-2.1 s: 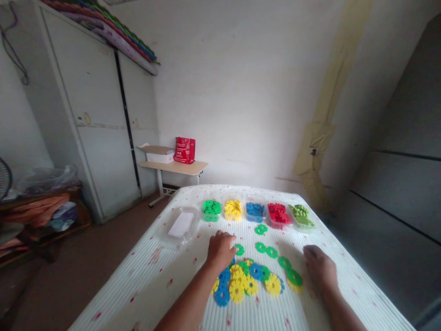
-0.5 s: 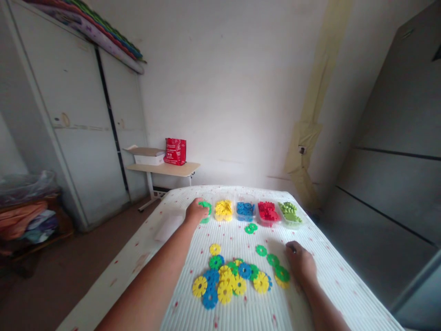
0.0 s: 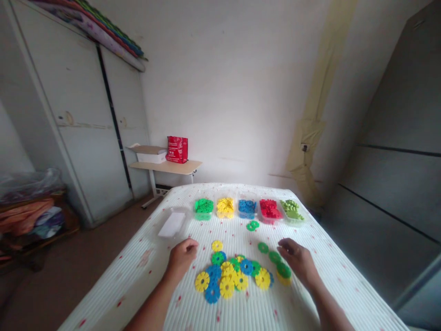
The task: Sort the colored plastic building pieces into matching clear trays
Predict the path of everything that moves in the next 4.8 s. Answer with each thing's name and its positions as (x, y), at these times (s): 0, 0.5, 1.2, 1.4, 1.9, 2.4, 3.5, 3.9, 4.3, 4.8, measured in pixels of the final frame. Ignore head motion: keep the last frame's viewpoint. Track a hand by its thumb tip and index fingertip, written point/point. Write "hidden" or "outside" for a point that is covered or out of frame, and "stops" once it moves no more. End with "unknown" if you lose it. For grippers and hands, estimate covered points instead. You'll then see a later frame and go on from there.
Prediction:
yellow plastic disc: (263, 279) (264, 260) (262, 251) (260, 252) (243, 245) hidden hidden hidden hidden hidden
blue plastic disc: (247, 267) (247, 267) (247, 267) (247, 267) (247, 267) (247, 267) (247, 267) (251, 266) (238, 249) (224, 252)
blue plastic disc: (271, 279) (274, 265) hidden hidden hidden hidden hidden (269, 255) stops
left hand: (196, 247)/(199, 248) (195, 248)/(199, 248) (195, 248)/(199, 248) (195, 248)/(199, 248) (194, 248)/(199, 248) (193, 248)/(199, 247) (210, 258)/(212, 254) (209, 255)/(212, 255) (207, 258)/(213, 253) (206, 259)/(213, 254)
right hand: (280, 250)/(277, 250) (275, 270)/(267, 259) (265, 254)/(265, 251) (265, 254)/(264, 254) (243, 242)/(243, 243) (243, 220)/(244, 214) (255, 261)/(253, 260) (256, 273)/(251, 264) (244, 250)/(236, 244) (226, 260)/(220, 253)

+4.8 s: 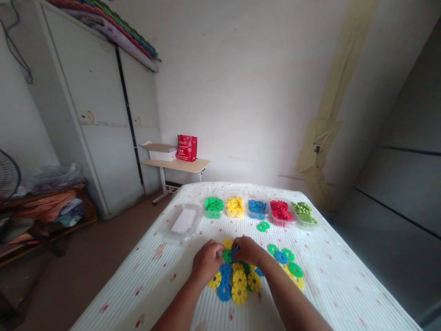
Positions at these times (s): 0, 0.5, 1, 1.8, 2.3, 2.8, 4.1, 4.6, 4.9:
left hand: (218, 256)/(225, 251) (221, 258)/(222, 255) (214, 253)/(215, 253) (213, 252)/(217, 244) (235, 252)/(239, 253) (269, 257)/(272, 253) (255, 262)/(259, 263) (213, 257)/(218, 257) (212, 257)/(217, 257)
right hand: (238, 258)/(231, 251) (242, 255)/(234, 248) (234, 256)/(232, 247) (268, 210)/(268, 213) (321, 250)/(319, 251) (315, 251)/(312, 252) (315, 252)/(313, 253) (280, 257)/(275, 258) (276, 264)/(273, 261)

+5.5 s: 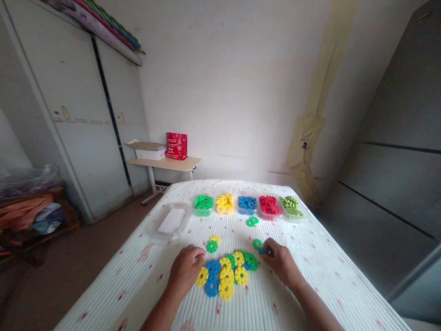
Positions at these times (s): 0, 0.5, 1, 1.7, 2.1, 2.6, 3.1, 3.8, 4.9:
blue plastic disc: (265, 251) (261, 261) (246, 259) (246, 249) hidden hidden hidden hidden hidden
green plastic disc: (212, 246) (212, 246) (212, 246) (212, 246) (212, 246) (214, 244) (225, 245) (244, 247) hidden
green plastic disc: (252, 262) (252, 262) (252, 262) (252, 262) (252, 262) (252, 262) (256, 262) (242, 253) hidden
left hand: (199, 255)/(205, 254) (199, 256)/(205, 255) (200, 255)/(205, 256) (200, 256)/(205, 256) (198, 257)/(205, 254) (212, 248)/(209, 247) (251, 260)/(258, 262) (238, 247)/(239, 244) (193, 244)/(197, 242)
right hand: (265, 255)/(265, 255) (263, 265)/(253, 252) (249, 267)/(241, 255) (250, 253)/(249, 248) (259, 209)/(260, 206) (298, 242)/(295, 246) (294, 243)/(290, 245) stops

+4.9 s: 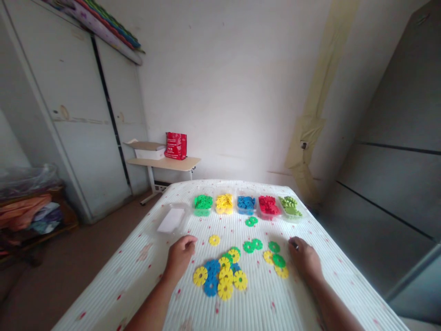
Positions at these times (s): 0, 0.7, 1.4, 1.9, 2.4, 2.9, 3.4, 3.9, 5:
yellow plastic disc: (234, 256) (234, 251) (215, 240) hidden hidden hidden hidden hidden hidden
green plastic disc: (249, 246) (249, 246) (249, 246) (249, 246) (249, 246) (239, 245) (252, 246) (212, 209) hidden
green plastic disc: hidden hidden hidden (248, 247) (248, 247) (248, 247) (252, 251) (215, 212) hidden
left hand: (192, 244)/(196, 242) (192, 243)/(196, 241) (192, 242)/(196, 240) (192, 241)/(195, 240) (210, 241)/(215, 239) (233, 246)/(239, 242) (245, 246)/(252, 244) (214, 211)/(215, 206) (194, 242)/(195, 241)
right hand: (291, 243)/(288, 245) (238, 257)/(233, 250) (216, 248)/(214, 240) (235, 200)/(236, 198) (304, 240)/(302, 242) (300, 241)/(298, 243) (299, 242)/(297, 243) (298, 242)/(297, 244) (270, 261)/(265, 252)

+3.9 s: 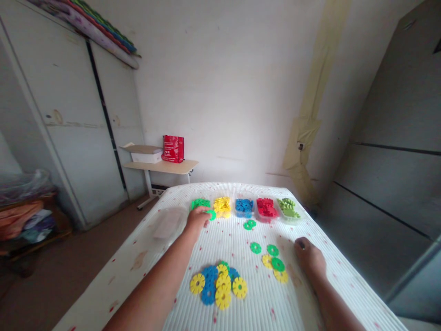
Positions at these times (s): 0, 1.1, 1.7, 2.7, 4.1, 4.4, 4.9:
yellow plastic disc: (267, 260) (267, 260) (290, 270) (291, 270) (275, 259) (240, 231) hidden
yellow plastic disc: (280, 275) (280, 275) (280, 275) (280, 275) (274, 263) (239, 235) hidden
left hand: (211, 215)/(212, 210) (191, 248)/(192, 246) stops
right hand: (297, 244)/(295, 246) (269, 265)/(264, 256) (288, 265)/(288, 270) (292, 269)/(291, 272) (277, 260)/(278, 261) (239, 225)/(238, 224) (213, 319)/(205, 287)

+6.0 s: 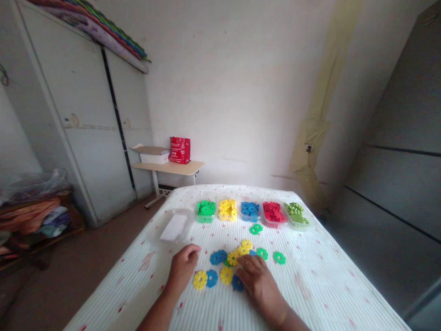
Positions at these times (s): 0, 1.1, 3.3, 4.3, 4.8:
blue plastic discs: (218, 257) (251, 204) hidden hidden hidden
left hand: (197, 253)/(200, 251) (195, 249)/(197, 249) (219, 209)/(223, 207) (189, 258)/(193, 256) (189, 258)/(193, 257)
right hand: (238, 276)/(234, 277) (249, 208)/(251, 203) (304, 245)/(301, 245) (255, 259)/(245, 258) (261, 263)/(249, 254)

